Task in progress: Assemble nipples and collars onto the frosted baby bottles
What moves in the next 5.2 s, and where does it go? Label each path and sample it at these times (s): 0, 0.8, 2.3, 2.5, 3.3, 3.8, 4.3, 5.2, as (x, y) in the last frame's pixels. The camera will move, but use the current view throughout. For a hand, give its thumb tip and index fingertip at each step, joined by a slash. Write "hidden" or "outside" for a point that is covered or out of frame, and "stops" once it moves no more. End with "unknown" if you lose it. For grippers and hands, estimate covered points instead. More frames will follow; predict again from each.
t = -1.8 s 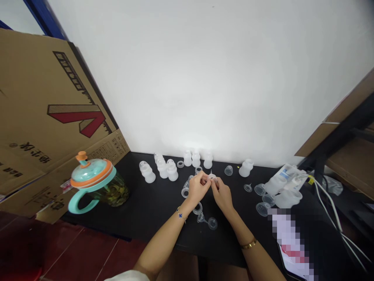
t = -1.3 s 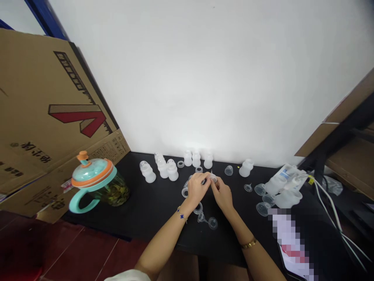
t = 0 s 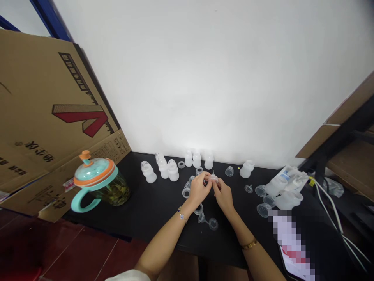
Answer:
right hand: (213, 180)/(211, 183) (213, 180)/(212, 185) (215, 180)/(211, 177) (215, 180)/(211, 177) (215, 180)/(211, 178) (215, 180)/(211, 177) (216, 181)/(211, 178) (216, 179)/(214, 175)

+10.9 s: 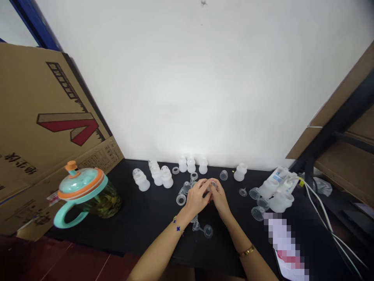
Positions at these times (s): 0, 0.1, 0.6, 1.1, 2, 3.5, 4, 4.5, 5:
clear silicone nipple with collar: (212, 186) (212, 185) (211, 184) (211, 184) (210, 186) (212, 184) (214, 181) (217, 180) (219, 181)
left hand: (208, 190)/(213, 179) (207, 190)/(213, 179) (206, 188)/(213, 178) (207, 188)/(212, 179) (208, 189)/(211, 179) (208, 189)/(213, 179) (210, 188)/(202, 170) (196, 177)/(194, 172) (206, 186)/(202, 179)
right hand: (208, 182)/(208, 181) (208, 182)/(208, 181) (207, 183)/(208, 179) (208, 184)/(208, 180) (211, 181)/(208, 178) (209, 186)/(207, 180) (212, 183)/(211, 178) (216, 181)/(216, 178) (217, 180)/(217, 179)

